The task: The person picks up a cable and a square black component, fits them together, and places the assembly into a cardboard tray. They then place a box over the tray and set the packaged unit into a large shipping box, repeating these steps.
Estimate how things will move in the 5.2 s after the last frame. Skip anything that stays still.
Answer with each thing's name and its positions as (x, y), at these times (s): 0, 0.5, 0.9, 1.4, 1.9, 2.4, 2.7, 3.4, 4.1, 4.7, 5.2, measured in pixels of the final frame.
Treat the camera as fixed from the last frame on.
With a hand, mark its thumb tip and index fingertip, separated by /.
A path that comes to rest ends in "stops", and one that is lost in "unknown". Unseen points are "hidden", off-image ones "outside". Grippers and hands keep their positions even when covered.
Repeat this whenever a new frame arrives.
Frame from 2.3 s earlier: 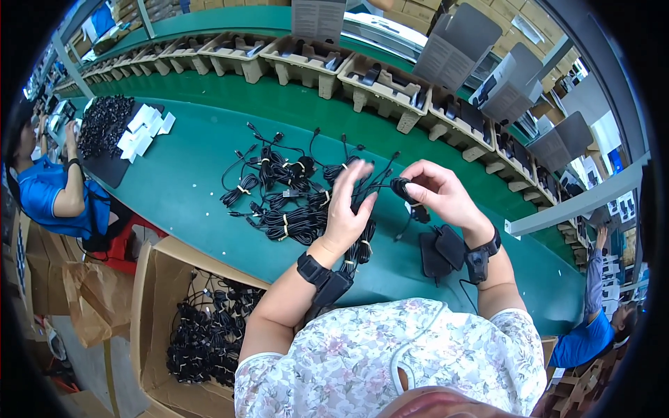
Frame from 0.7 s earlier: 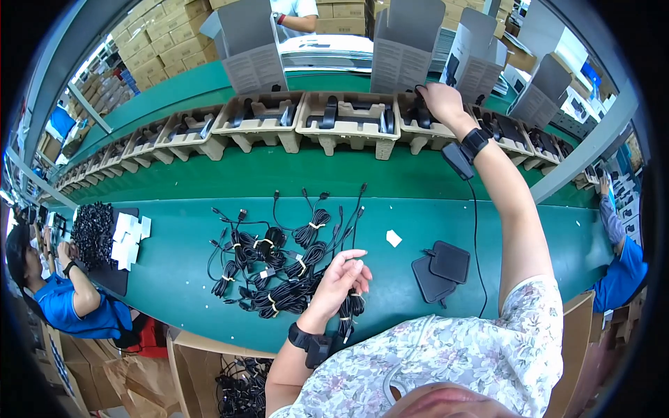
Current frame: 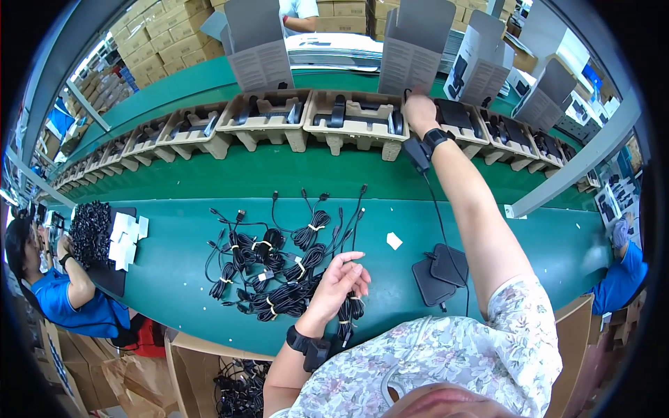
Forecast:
square black pad: (450, 264) (450, 264) (450, 264) (450, 264) (439, 259) (372, 247) (412, 135) (407, 113) (415, 131) stops
coiled black USB cable: (311, 228) (311, 228) (311, 228) (311, 228) (311, 228) (311, 228) (311, 228) (311, 228) (322, 207) (355, 203) (359, 232)
left hand: (359, 267)/(364, 255) (358, 267)/(362, 256) (356, 268)/(360, 257) (355, 263)/(359, 253) (364, 265)/(363, 249) (357, 259)/(365, 251) (357, 261)/(361, 249) (364, 262)/(368, 251) (360, 249)/(368, 244) (338, 239)/(340, 238) (342, 245)/(337, 222)
right hand: (408, 91)/(410, 92) (413, 103)/(414, 95) (412, 102)/(410, 96) (430, 177)/(430, 157) (444, 268)/(438, 249) (384, 217)/(384, 215) (421, 109)/(418, 107) (392, 108)/(391, 96) (322, 195)/(319, 193) (356, 194)/(348, 195) (362, 220)/(354, 221)

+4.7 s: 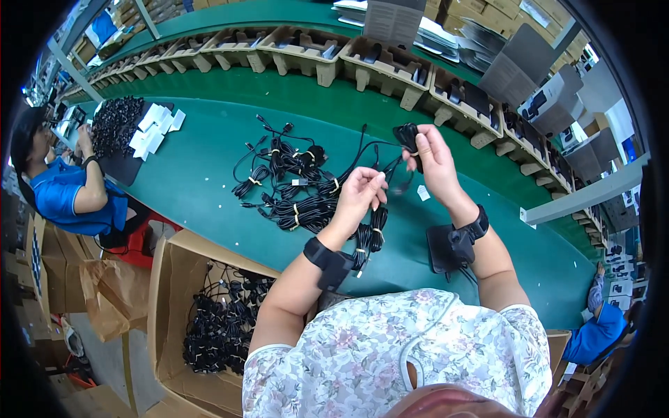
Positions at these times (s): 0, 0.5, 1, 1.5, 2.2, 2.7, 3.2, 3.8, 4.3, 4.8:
coiled black USB cable: (410, 143) (408, 169) (385, 224) (433, 126) hidden hidden hidden hidden hidden hidden
square black pad: (442, 249) (442, 249) (442, 249) (442, 249) (442, 249) (442, 249) (442, 249) (442, 249) (428, 247) (452, 103)
left hand: (380, 176)/(380, 177) (385, 179)/(384, 159) (396, 200)/(402, 205) (369, 179)/(375, 179) (365, 182)/(371, 185) (365, 181)/(372, 185) stops
right hand: (414, 136)/(404, 136) (413, 160)/(404, 159) (392, 224)/(373, 194) (435, 140)/(436, 123) (459, 81)/(465, 89) (449, 77)/(456, 81) (455, 90)/(457, 85) (464, 96)/(469, 90) (430, 249)/(440, 222) (463, 96)/(467, 94)

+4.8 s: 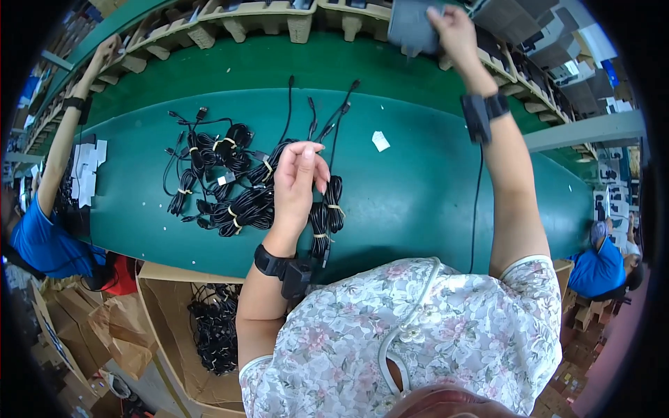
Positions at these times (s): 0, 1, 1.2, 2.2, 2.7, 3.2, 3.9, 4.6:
square black pad: (415, 25) (425, 11) stops
coiled black USB cable: (268, 166) (273, 172) (268, 152) (347, 91) outside hidden hidden hidden
left hand: (309, 150)/(319, 151) (364, 184)/(364, 182) (361, 173)/(365, 160) (314, 146)/(298, 125) (322, 157)/(306, 134) (325, 159)/(311, 135) (316, 162)/(311, 142) (305, 157)/(303, 144)
right hand: (428, 15)/(433, 12) (285, 174)/(274, 155) (283, 155)/(272, 135) (357, 98)/(353, 75) outside outside (388, 4)/outside (427, 120)/(437, 101)

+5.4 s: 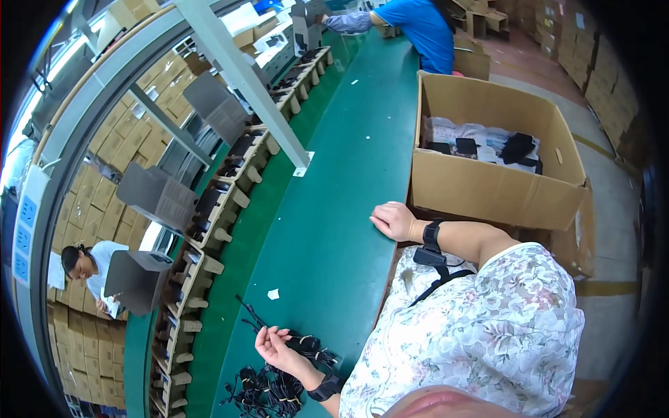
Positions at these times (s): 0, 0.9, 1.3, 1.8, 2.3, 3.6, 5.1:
stack of square black pads: (517, 148) (517, 148) (517, 148) (518, 152) (520, 158) (352, 141) (333, 183)
left hand: (271, 332)/(265, 328) (283, 326)/(280, 322) (342, 235)/(336, 221) (365, 208)/(359, 196) (362, 211)/(355, 201) (383, 215)/(376, 201) (342, 314)/(331, 311)
right hand: (374, 219)/(380, 220) (436, 144)/(427, 147) (501, 99)/(502, 99) (524, 163)/(523, 137) (525, 170)/(522, 147) (368, 146)/(338, 133) (337, 145)/(325, 138)

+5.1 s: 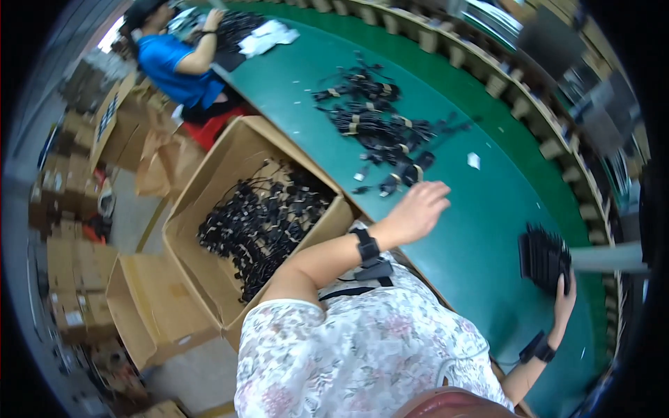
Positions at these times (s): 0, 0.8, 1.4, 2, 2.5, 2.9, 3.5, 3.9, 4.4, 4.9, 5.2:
stack of square black pads: (545, 259) (538, 243) stops
square black pad: hidden hidden hidden hidden hidden hidden (604, 167) (599, 149) (585, 145) (586, 151) (588, 159)
left hand: (437, 213)/(446, 204) (463, 224)/(468, 214) (459, 231)/(465, 219) (454, 231)/(463, 219) (446, 235)/(458, 223) (431, 225)/(441, 223) (423, 213)/(434, 214) (414, 210)/(426, 215) (410, 210)/(425, 215) stops

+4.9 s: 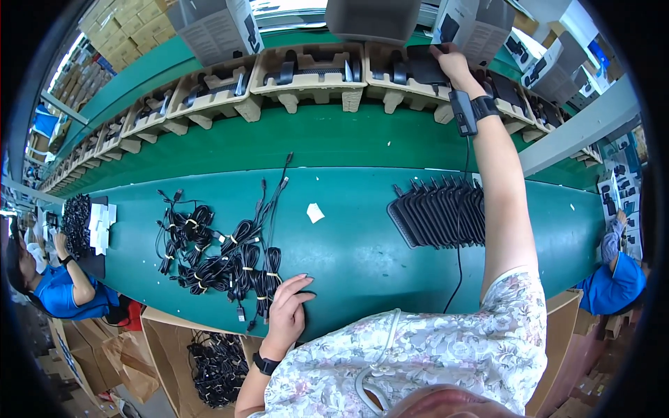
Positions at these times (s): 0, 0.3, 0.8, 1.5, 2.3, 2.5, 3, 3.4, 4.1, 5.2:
square black pad: (425, 65) (433, 68) (439, 77) (439, 77) (439, 77) (439, 77) hidden hidden hidden hidden
coiled black USB cable: (238, 238) (238, 238) (238, 238) (249, 217) (300, 219) (333, 184) (429, 65) hidden hidden hidden
left hand: (298, 301)/(311, 297) (299, 301)/(312, 298) (302, 298)/(312, 295) (313, 285)/(319, 277) (307, 218)/(310, 201) (315, 209)/(311, 185) (238, 230)/(237, 224) (237, 233)/(236, 229) (234, 235)/(234, 231) (232, 221)/(233, 217)
right hand: (426, 47)/(435, 49) (440, 55)/(447, 54) (308, 158)/(302, 153) (241, 228)/(238, 209) (300, 226)/(290, 199) (332, 196)/(324, 168) (429, 61)/(430, 49) (412, 59)/(414, 56) (421, 65)/(426, 60) (375, 138)/(384, 127)

